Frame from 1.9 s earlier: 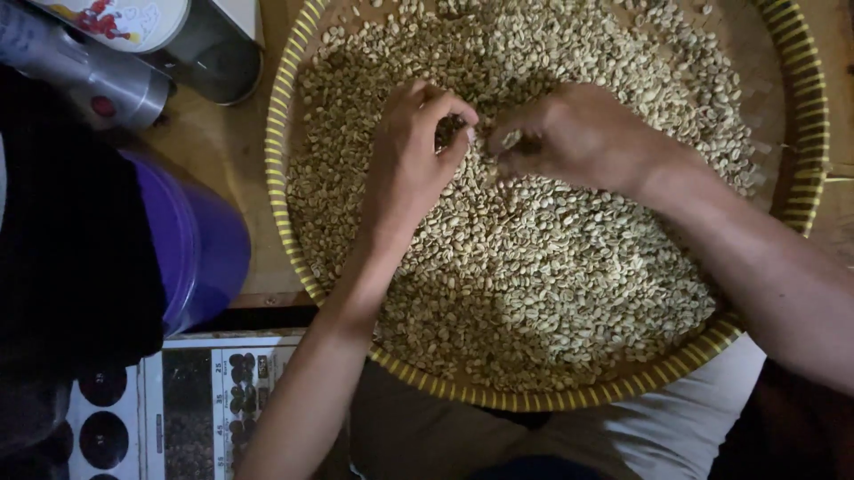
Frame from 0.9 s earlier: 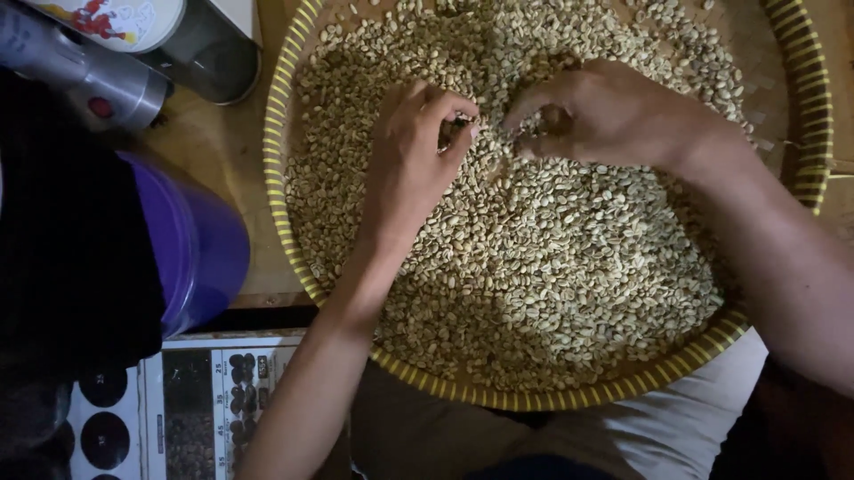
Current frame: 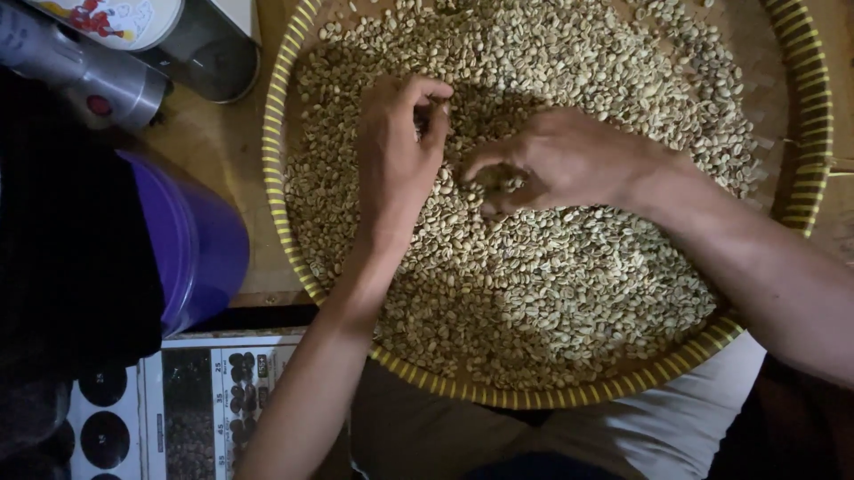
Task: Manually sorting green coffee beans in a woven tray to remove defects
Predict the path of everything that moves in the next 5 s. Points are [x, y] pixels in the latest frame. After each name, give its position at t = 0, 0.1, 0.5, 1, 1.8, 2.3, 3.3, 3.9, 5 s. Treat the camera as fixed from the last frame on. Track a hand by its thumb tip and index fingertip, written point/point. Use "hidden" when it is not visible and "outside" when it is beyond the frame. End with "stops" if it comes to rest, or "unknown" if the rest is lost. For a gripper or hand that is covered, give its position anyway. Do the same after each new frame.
left hand: [439, 109]/[441, 94] [442, 110]/[442, 97] [465, 124]/[456, 104] [450, 116]/[454, 104] [455, 123]/[452, 109] [461, 125]/[458, 115] [492, 173]/[488, 147] [467, 151]/[471, 142] [467, 136]/[475, 127]
right hand: [497, 209]/[476, 186] [505, 160]/[494, 143] [524, 112]/[518, 110] [508, 150]/[501, 140] [521, 169]/[508, 158] [530, 122]/[509, 128] [526, 142]/[515, 137] [508, 173]/[494, 162] [533, 111]/[516, 115]

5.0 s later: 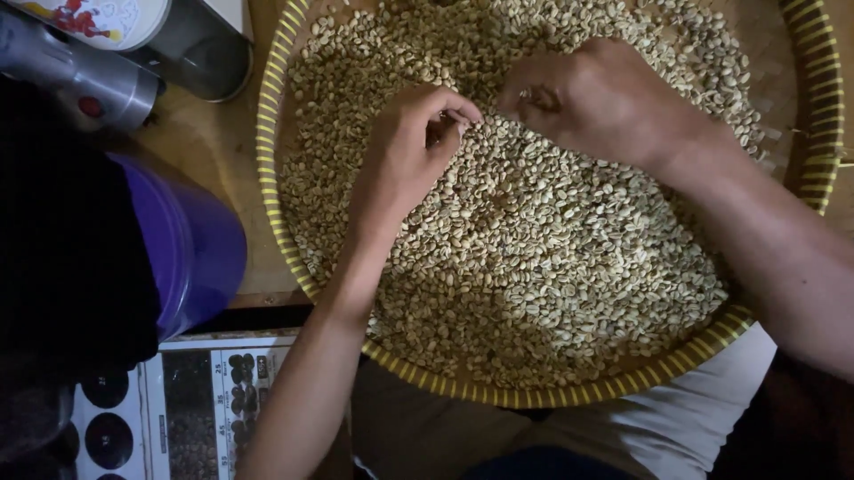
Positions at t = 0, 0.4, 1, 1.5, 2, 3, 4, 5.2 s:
left hand: [462, 127]/[470, 117] [476, 152]/[467, 127] [467, 147]/[465, 127] [457, 129]/[468, 112] [457, 122]/[469, 103] [428, 103]/[439, 84] [461, 113]/[451, 108] [460, 128]/[462, 118]
right hand: [530, 99]/[512, 104] [513, 158]/[496, 147] [500, 160]/[485, 141] [508, 167]/[489, 146] [501, 160]/[506, 160] [529, 113]/[499, 118] [539, 115]/[524, 116] [548, 110]/[515, 118]

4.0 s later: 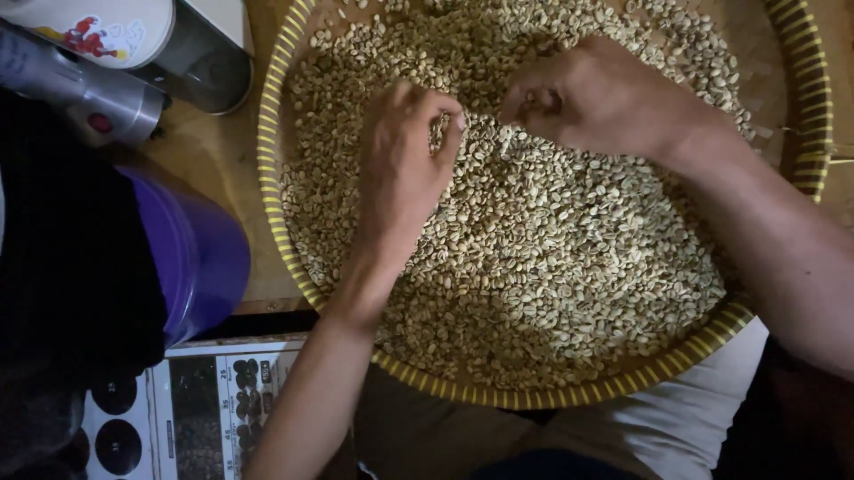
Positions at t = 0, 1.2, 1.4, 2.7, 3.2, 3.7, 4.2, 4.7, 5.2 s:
left hand: [456, 121]/[447, 116] [456, 135]/[457, 126] [455, 136]/[455, 127] [469, 116]/[462, 129] [486, 150]/[491, 137] [483, 168]/[477, 156] [473, 162]/[470, 152] [488, 171]/[482, 161] [482, 162]/[475, 151]
right hand: [531, 122]/[518, 123] [540, 116]/[509, 125] [538, 117]/[510, 125] [496, 129]/[513, 138] [520, 61]/[546, 116] [518, 130]/[514, 140] [534, 186]/[507, 170] [529, 127]/[511, 123] [529, 163]/[505, 149]

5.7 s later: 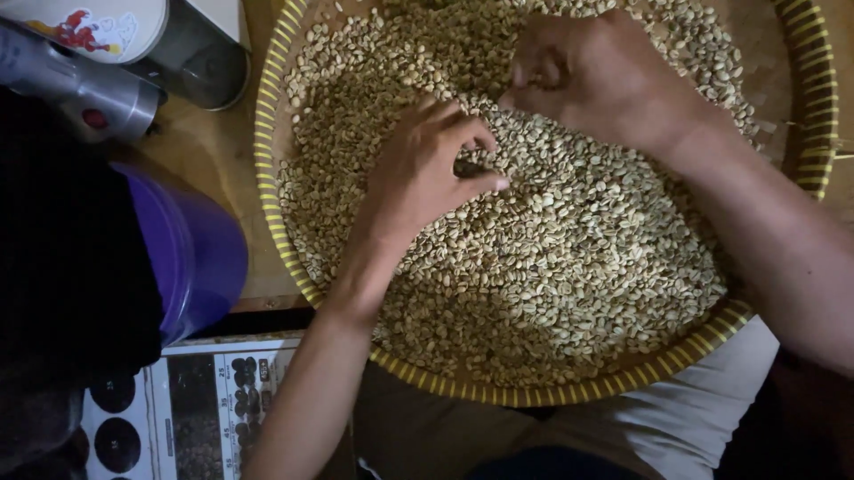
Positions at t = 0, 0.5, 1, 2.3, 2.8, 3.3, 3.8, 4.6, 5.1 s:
left hand: [497, 183]/[482, 147] [475, 148]/[470, 128] [464, 136]/[462, 129] [451, 141]/[458, 126] [464, 151]/[459, 132] [457, 143]/[454, 132] [459, 137]/[465, 124] [451, 124]/[451, 106] [448, 127]/[449, 105]
right hand: [519, 94]/[529, 87] [520, 151]/[515, 138] [531, 146]/[514, 138] [501, 147]/[496, 138] [505, 164]/[489, 146] [495, 177]/[501, 169] [524, 89]/[530, 122] [503, 208]/[488, 214] [494, 156]/[470, 147]

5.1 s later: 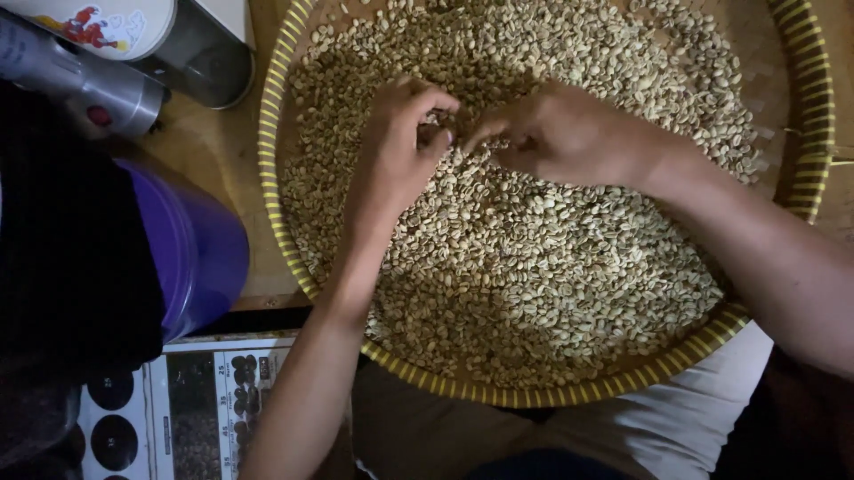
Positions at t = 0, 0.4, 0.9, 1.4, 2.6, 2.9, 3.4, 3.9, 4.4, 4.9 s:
left hand: [452, 133]/[454, 112] [457, 148]/[460, 119] [443, 130]/[446, 114] [444, 130]/[451, 115] [477, 147]/[476, 131] [517, 197]/[508, 154] [468, 121]/[465, 105] [461, 118]/[456, 101] [435, 99]/[433, 82] [555, 164]/[514, 83]
right hand: [497, 162]/[474, 153] [510, 130]/[500, 143] [483, 153]/[469, 154] [469, 165]/[463, 159] [518, 69]/[537, 106] [521, 56]/[540, 95] [522, 149]/[508, 151] [498, 118]/[485, 119] [490, 173]/[471, 147] [551, 50]/[529, 38]

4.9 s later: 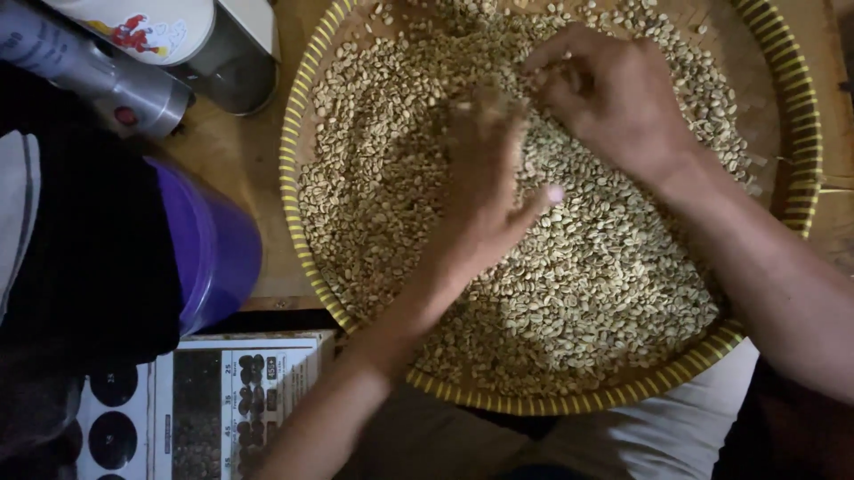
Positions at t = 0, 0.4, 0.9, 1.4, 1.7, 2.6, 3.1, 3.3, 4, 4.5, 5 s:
left hand: [560, 179]/[524, 102] [485, 121]/[496, 85] [514, 188]/[506, 163] [469, 132]/[467, 117] [475, 133]/[470, 120] [493, 145]/[492, 136] [492, 149]/[491, 139] [493, 147]/[492, 139] [479, 121]/[484, 100] [407, 63]/[419, 43] [457, 105]/[523, 103]
right hand: [559, 73]/[538, 62] [557, 101]/[541, 90] [535, 105]/[535, 104] [528, 144]/[529, 142] [564, 31]/[547, 74] outside unknown

